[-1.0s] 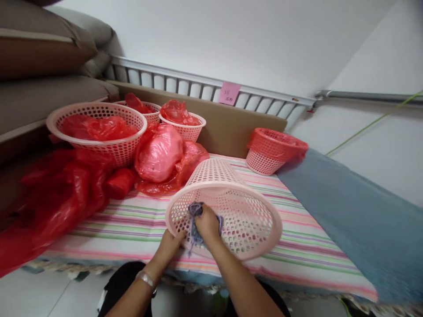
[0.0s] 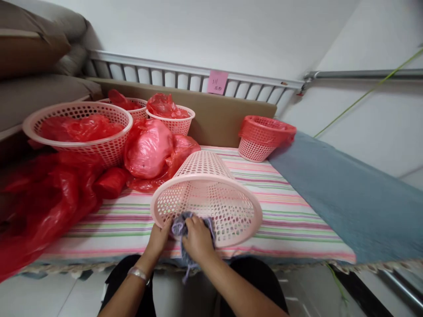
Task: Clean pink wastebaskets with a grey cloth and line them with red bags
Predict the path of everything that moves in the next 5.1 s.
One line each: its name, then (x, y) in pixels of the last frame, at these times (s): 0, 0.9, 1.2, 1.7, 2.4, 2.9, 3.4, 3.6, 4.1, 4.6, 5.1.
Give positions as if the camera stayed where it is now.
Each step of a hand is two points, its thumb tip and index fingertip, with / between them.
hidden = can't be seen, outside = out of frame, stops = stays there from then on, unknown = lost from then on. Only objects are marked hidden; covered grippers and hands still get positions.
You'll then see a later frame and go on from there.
pink perforated wastebasket: (206, 199) (206, 198) (204, 200) (205, 200) (199, 198) (202, 199) (202, 197) (203, 206) (200, 206) (201, 200) (196, 201)
grey cloth: (190, 234) (199, 192) (192, 221) (192, 206) (192, 208) (189, 218) (195, 190) (198, 198) (183, 242) (195, 193) (191, 213)
left hand: (173, 216)/(174, 213) (172, 219)/(173, 215) (171, 219)/(172, 215) (172, 219)/(173, 217) (171, 217)/(169, 218) (171, 216)/(172, 216) (170, 218)/(172, 219) (169, 221)/(168, 218) (168, 227)/(168, 224) (167, 226)/(170, 230) (166, 226)/(166, 226)
right hand: (188, 233)/(186, 224) (194, 185)/(193, 177) (190, 219)/(188, 211) (190, 200)/(190, 192) (190, 203)/(187, 197) (188, 212)/(187, 204) (191, 185)/(191, 176) (193, 190)/(192, 180) (182, 239)/(179, 228) (186, 180)/(187, 171) (187, 210)/(184, 205)

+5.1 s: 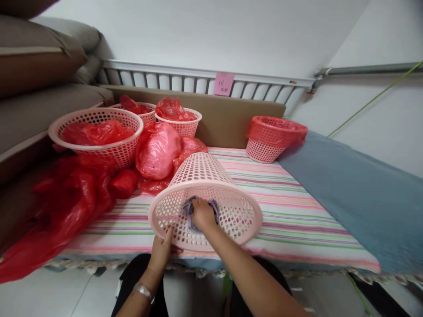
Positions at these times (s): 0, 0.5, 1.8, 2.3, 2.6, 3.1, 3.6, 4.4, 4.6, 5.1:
grey cloth: (200, 214) (195, 216) (194, 223) (196, 197) (193, 230) (195, 232) (198, 196) (195, 230) (196, 210) (195, 205)
right hand: (196, 211)/(193, 206) (192, 212)/(191, 204) (193, 219)/(190, 210) (188, 182)/(188, 174) (190, 227)/(187, 219) (193, 228)/(190, 219) (190, 177)/(192, 169) (193, 228)/(190, 218) (190, 197)/(189, 187) (189, 193)/(187, 185)

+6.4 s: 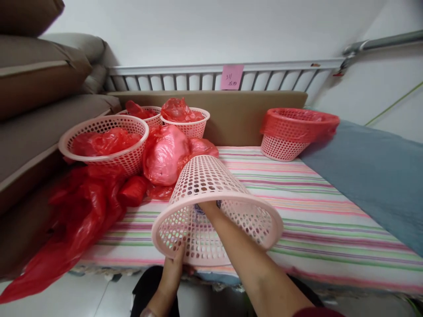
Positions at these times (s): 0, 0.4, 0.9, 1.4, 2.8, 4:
grey cloth: (206, 207) (204, 259) (205, 220) (208, 210) (211, 212) hidden
left hand: (184, 240)/(185, 234) (186, 241)/(185, 236) (186, 239)/(185, 235) (186, 238)/(185, 236) (195, 244)/(191, 237) (189, 242)/(185, 232)
right hand: (196, 185)/(194, 178) (202, 258)/(196, 245) (199, 209)/(197, 198) (199, 203)/(198, 194) (203, 200)/(202, 187) unknown

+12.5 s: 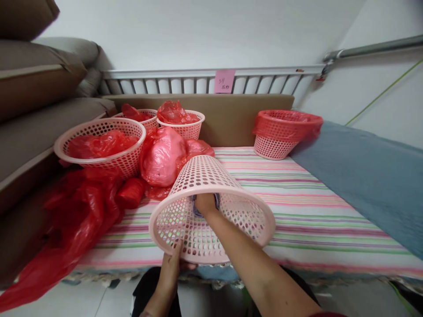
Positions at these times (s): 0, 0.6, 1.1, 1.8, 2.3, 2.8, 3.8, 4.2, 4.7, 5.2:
pink perforated wastebasket: (210, 210) (212, 214) (225, 218) (216, 213) (217, 212) (215, 210) (215, 209) (211, 208) stops
grey cloth: (204, 204) (210, 253) (213, 211) (204, 230) (209, 214) (209, 205) (206, 203) (205, 203) (200, 242) (201, 219)
left hand: (183, 237)/(185, 236) (191, 246)/(189, 240) (200, 250)/(200, 246) (189, 240)/(189, 243) (190, 241)/(191, 244) (182, 240)/(185, 239) (185, 240)/(189, 241) (181, 239)/(186, 244) (183, 243)/(183, 249) (182, 238)/(189, 249)
right hand: (197, 192)/(196, 181) (206, 248)/(201, 238) (203, 193)/(203, 183) (202, 228)/(199, 218) (200, 199)/(199, 188) (200, 188)/(201, 177) (196, 183)/(197, 174) (198, 195)/(196, 183) (198, 247)/(192, 236) (196, 213)/(193, 207)

